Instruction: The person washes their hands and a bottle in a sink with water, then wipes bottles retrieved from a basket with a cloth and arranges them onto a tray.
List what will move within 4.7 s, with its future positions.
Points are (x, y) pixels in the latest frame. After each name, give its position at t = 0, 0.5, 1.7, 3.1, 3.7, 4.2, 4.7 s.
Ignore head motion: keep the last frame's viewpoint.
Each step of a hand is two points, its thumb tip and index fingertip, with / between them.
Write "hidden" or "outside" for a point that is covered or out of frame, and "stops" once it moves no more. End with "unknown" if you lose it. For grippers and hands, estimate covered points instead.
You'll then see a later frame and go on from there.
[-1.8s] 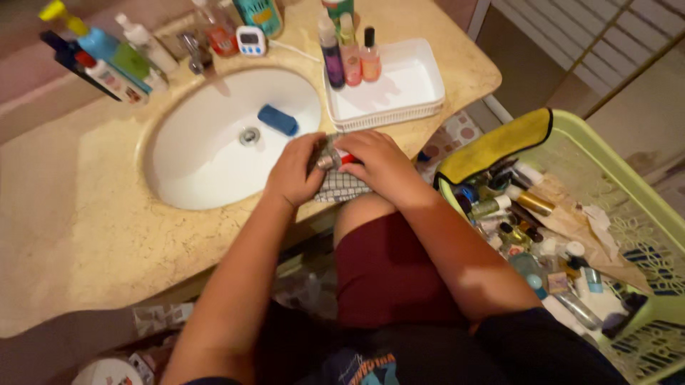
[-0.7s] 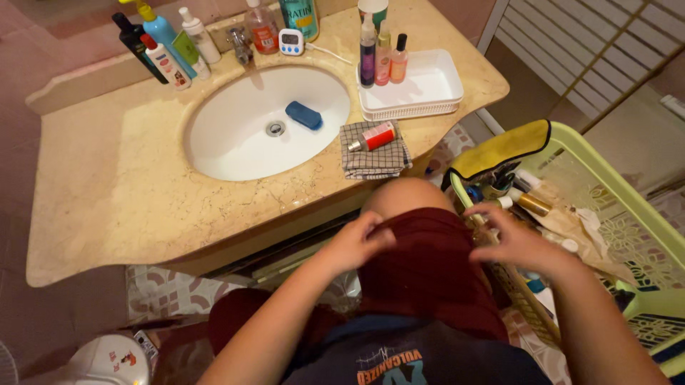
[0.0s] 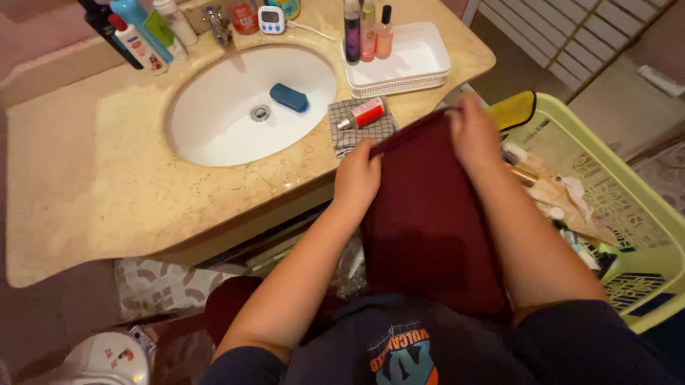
red spray bottle with silver top: (364, 114) (364, 114) (421, 24) (397, 47) stops
left hand: (378, 153)/(377, 142) (337, 193)/(342, 180) (342, 102)/(338, 83) (494, 173)/(501, 172) (471, 173)/(466, 177) (471, 171)/(465, 177) (469, 171)/(459, 179)
right hand: (451, 113)/(461, 107) (416, 139)/(421, 137) (425, 32)/(434, 11) (600, 275)/(606, 266) (597, 306)/(603, 293) (562, 307)/(565, 298) (560, 289)/(570, 290)

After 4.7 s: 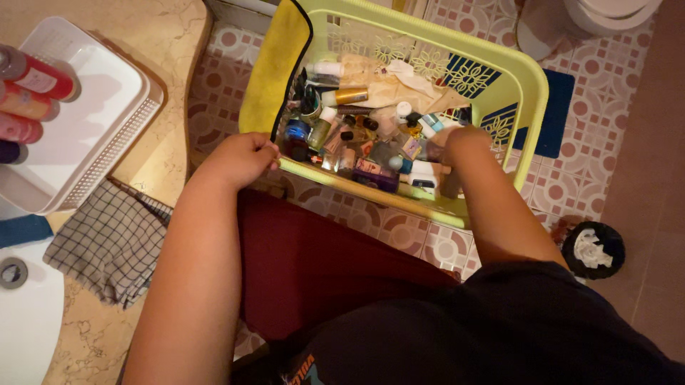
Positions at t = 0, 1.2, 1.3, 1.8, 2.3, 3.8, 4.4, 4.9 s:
clear spray bottle with blue and white label: hidden hidden hidden hidden hidden (36, 236) (66, 230) (56, 235)
purple deodorant stick: (376, 176) (404, 129) (413, 130) (405, 132) stops
left hand: (275, 149)/(274, 162) (277, 155)/(275, 167) (277, 155)/(275, 167) (277, 155)/(275, 166) (278, 157)/(276, 168) (15, 257)/(9, 251) (12, 249)/(22, 254) outside/(7, 256)
right hand: (436, 156)/(443, 149) (414, 135)/(419, 133) (429, 141)/(436, 136) (380, 150)/(387, 146) (352, 167)/(345, 149) (74, 240)/(8, 223) (60, 220)/(53, 198) (71, 224)/(57, 207)

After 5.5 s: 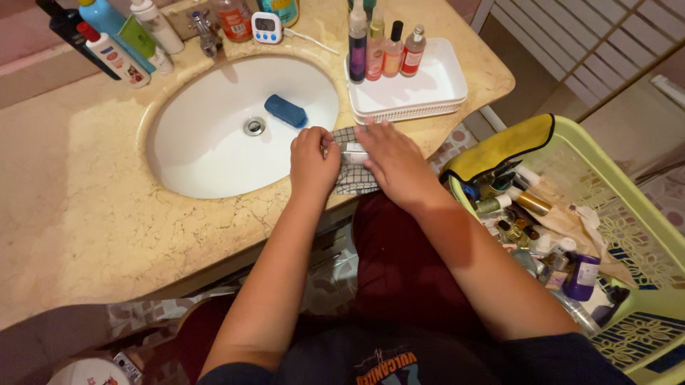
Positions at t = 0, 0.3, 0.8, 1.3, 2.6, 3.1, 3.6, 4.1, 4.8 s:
clear spray bottle with blue and white label: (355, 153) (354, 157) (381, 129) (425, 112) (426, 53) stops
small yellow perfume bottle with black cap: hidden hidden hidden hidden hidden hidden (540, 185) (357, 149) (363, 151)
left hand: (332, 147)/(329, 142) (333, 146)/(328, 146) (361, 161)/(351, 134) (366, 168)/(358, 130) (358, 174)/(357, 140) (355, 171)/(354, 140) (339, 153)/(337, 130) (332, 142)/(331, 137) (358, 159)/(340, 146)
right hand: (366, 161)/(361, 130) (363, 169)/(360, 139) (383, 148)/(388, 113) (429, 113)/(434, 94) (561, 237)/(565, 228) (503, 250)/(506, 238) (541, 188)/(552, 182) (368, 160)/(370, 143) (374, 157)/(380, 143)

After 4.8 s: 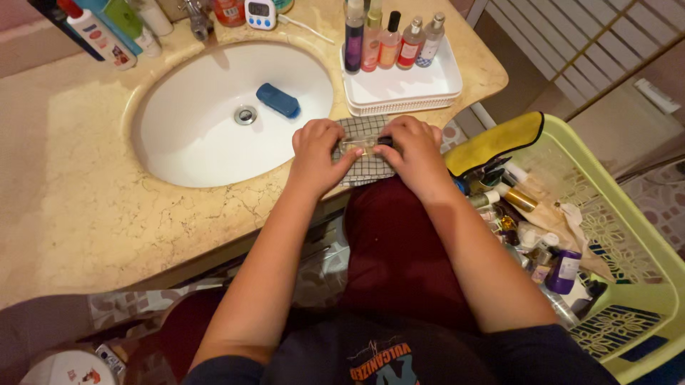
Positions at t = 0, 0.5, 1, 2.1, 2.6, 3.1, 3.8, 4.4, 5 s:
grey checkered cloth: (365, 158) (365, 158) (365, 158) (365, 158) (365, 158) (347, 158) (351, 161) (346, 158) (352, 156)
small yellow perfume bottle with black cap: (364, 144) (375, 136) (364, 69) (355, 72) stops
small amber perfume bottle with red cap: hidden hidden hidden hidden (498, 225) (361, 126) (347, 148) (349, 134) (372, 130)
left hand: (360, 153)/(342, 139) (364, 162)/(343, 131) (364, 162)/(351, 113) (362, 164)/(358, 129) (351, 153)/(347, 123) (314, 140)/(319, 119) (318, 134)/(326, 126) (325, 133)/(327, 126) (325, 133)/(328, 126)
right hand: (377, 151)/(383, 138) (389, 131)/(388, 110) (364, 60)/(368, 41) (467, 237)/(472, 227) (500, 227)/(502, 222) (371, 137)/(363, 113) (362, 152)/(359, 143) (354, 151)/(353, 133) (363, 146)/(378, 118)

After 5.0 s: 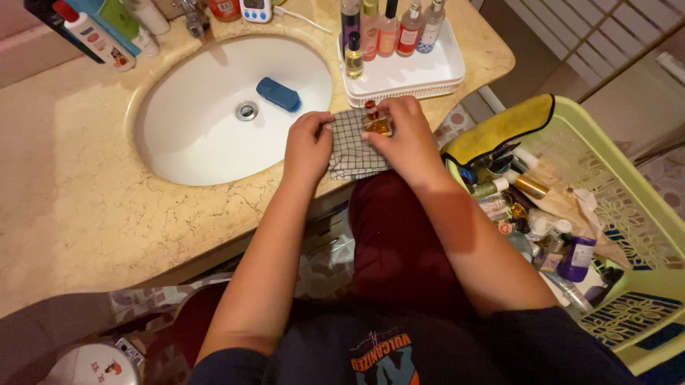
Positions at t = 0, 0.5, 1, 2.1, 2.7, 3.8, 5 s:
grey checkered cloth: (356, 148) (366, 143) (368, 144) (380, 155) (375, 157) (369, 148) (347, 158)
small amber perfume bottle with red cap: (376, 121) (390, 63) (377, 62) stops
left hand: (328, 125)/(330, 118) (330, 127)/(332, 119) (329, 129)/(333, 120) (368, 146)/(373, 133) (365, 143)/(368, 131) (323, 128)/(315, 112) (320, 132)/(326, 124)
right hand: (367, 137)/(381, 108) (397, 70)/(401, 48) (392, 51)/(395, 19) (477, 253)/(476, 251) (492, 234)/(486, 229) (476, 238)/(478, 226) (347, 165)/(357, 121)

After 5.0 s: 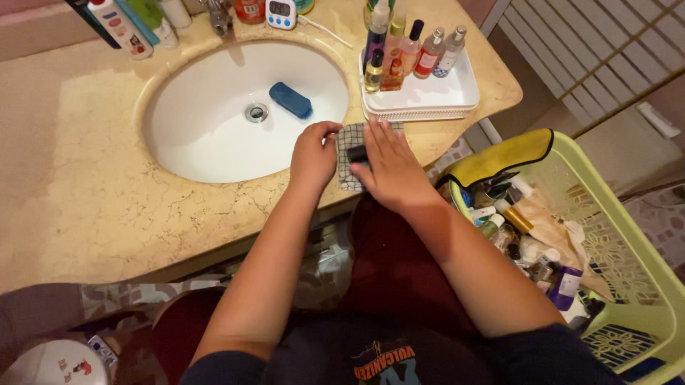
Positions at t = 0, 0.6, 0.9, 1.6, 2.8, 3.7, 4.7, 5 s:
grey checkered cloth: (354, 163) (365, 150) (350, 155) (372, 165) (369, 158) (361, 158) stops
clear perfume bottle with wide black cap: (362, 154) (363, 167) (351, 153) (393, 139) (420, 69) (406, 73) stops
left hand: (331, 135)/(337, 128) (323, 137)/(333, 127) (319, 139)/(331, 126) (353, 150)/(359, 138) (351, 141)/(342, 110) (336, 141)/(338, 117) stops
right hand: (355, 170)/(368, 128) (355, 201)/(374, 154) (350, 169)/(356, 132) (380, 152)/(389, 130) (424, 78)/(440, 52) (559, 250)/(562, 248) (567, 283)/(572, 281) (539, 295)/(536, 292)

